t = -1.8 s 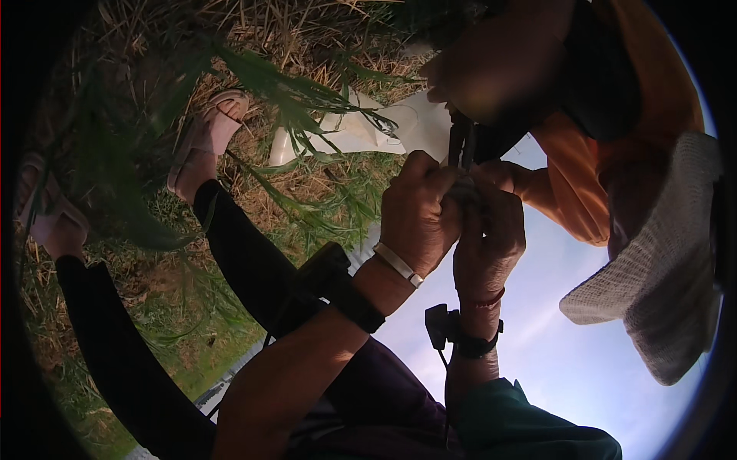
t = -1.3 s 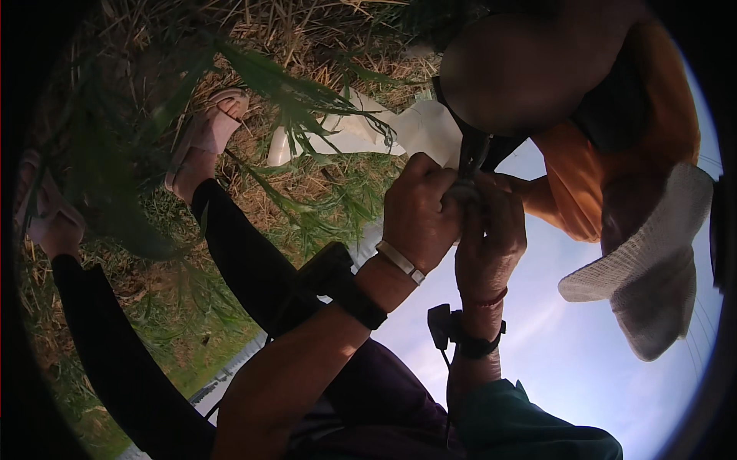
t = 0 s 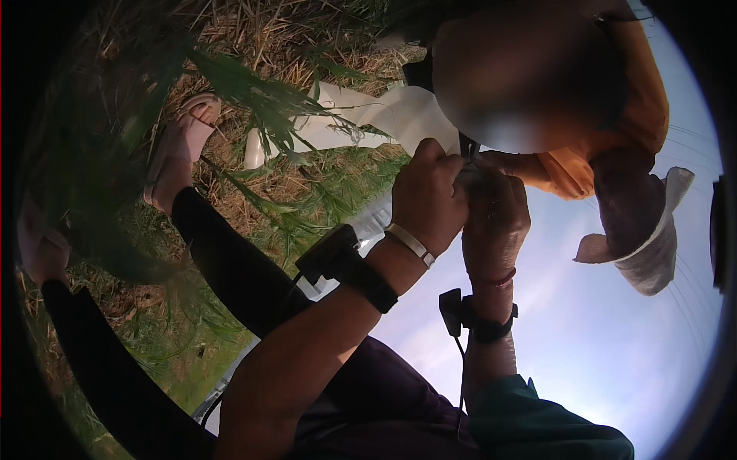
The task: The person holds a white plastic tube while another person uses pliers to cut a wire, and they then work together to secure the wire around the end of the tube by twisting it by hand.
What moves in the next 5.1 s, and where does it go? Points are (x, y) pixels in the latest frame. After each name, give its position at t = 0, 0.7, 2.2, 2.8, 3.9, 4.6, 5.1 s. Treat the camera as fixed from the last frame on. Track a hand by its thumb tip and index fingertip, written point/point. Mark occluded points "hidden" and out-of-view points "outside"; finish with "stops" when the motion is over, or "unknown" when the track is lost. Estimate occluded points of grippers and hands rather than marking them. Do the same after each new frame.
white plastic tube: (409, 118) (407, 110) (396, 99) (390, 94) (394, 95) stops
left hand: (457, 181)/(465, 166) (445, 186)/(458, 161) (454, 175)/(459, 165) (464, 169)/(466, 164) (430, 177)/(444, 148) (431, 180)/(447, 155) (433, 180)/(448, 156)
right hand: (480, 185)/(485, 158) (471, 192)/(471, 160) (488, 184)/(490, 153) (489, 188)/(494, 151) (455, 187)/(457, 156) (446, 187)/(458, 161) (445, 187)/(457, 161)

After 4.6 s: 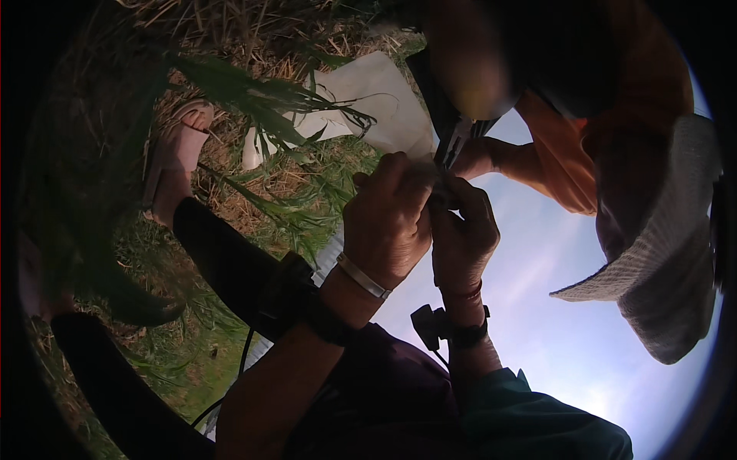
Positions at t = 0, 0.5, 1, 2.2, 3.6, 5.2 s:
white plastic tube: (380, 106) (382, 103) (383, 104) (402, 126) (395, 121) (401, 125)
left hand: (419, 196)/(435, 171) (420, 197)/(436, 174) (415, 188)/(429, 167) (440, 202)/(454, 182) (418, 192)/(436, 173) (428, 201)/(443, 183)
right hand: (437, 200)/(449, 172) (436, 200)/(448, 172) (433, 195)/(444, 167) (466, 212)/(471, 183) (443, 203)/(452, 175) (456, 216)/(464, 185)

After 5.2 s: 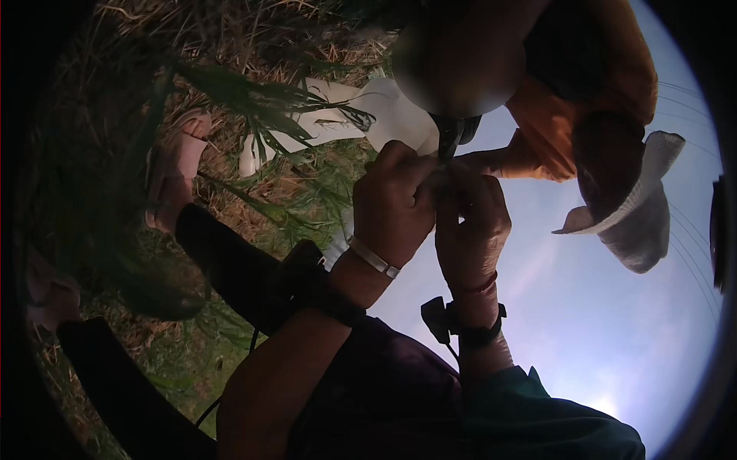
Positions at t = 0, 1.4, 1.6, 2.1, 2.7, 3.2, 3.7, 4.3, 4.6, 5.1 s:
white plastic tube: (391, 115) (385, 98) (382, 93) (382, 94) (384, 91) (387, 94) (385, 89) (383, 87) (381, 86) (392, 86)
left hand: (421, 180)/(433, 162) (415, 173)/(427, 151) (410, 166)/(420, 146) (411, 171)/(424, 151) (415, 161)/(426, 144) (420, 167)/(430, 149) (427, 161)/(434, 153) (422, 162)/(429, 150) (420, 161)/(427, 149) (429, 157)/(435, 148)
right hand: (447, 192)/(451, 162) (433, 180)/(437, 146) (433, 177)/(436, 141) (437, 180)/(441, 147) (434, 174)/(440, 144) (436, 174)/(443, 147) (432, 174)/(443, 149) (430, 173)/(439, 150) (426, 173)/(436, 152) (440, 170)/(449, 148)

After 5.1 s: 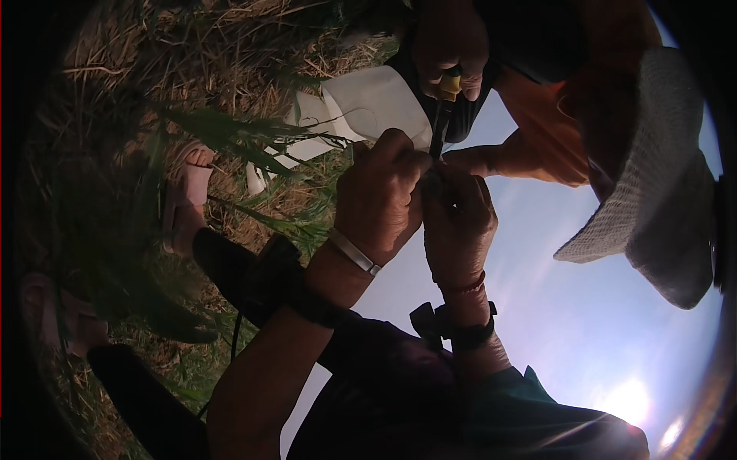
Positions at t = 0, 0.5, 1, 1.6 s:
white plastic tube: (375, 106) (405, 122) (397, 134) (414, 132)
left hand: (422, 178)/(426, 170) (443, 193)/(450, 180) (446, 203)/(452, 190) (429, 212)/(448, 195)
right hand: (435, 188)/(443, 165) (464, 204)/(466, 174) (466, 212)/(467, 183) (485, 244)/(482, 223)

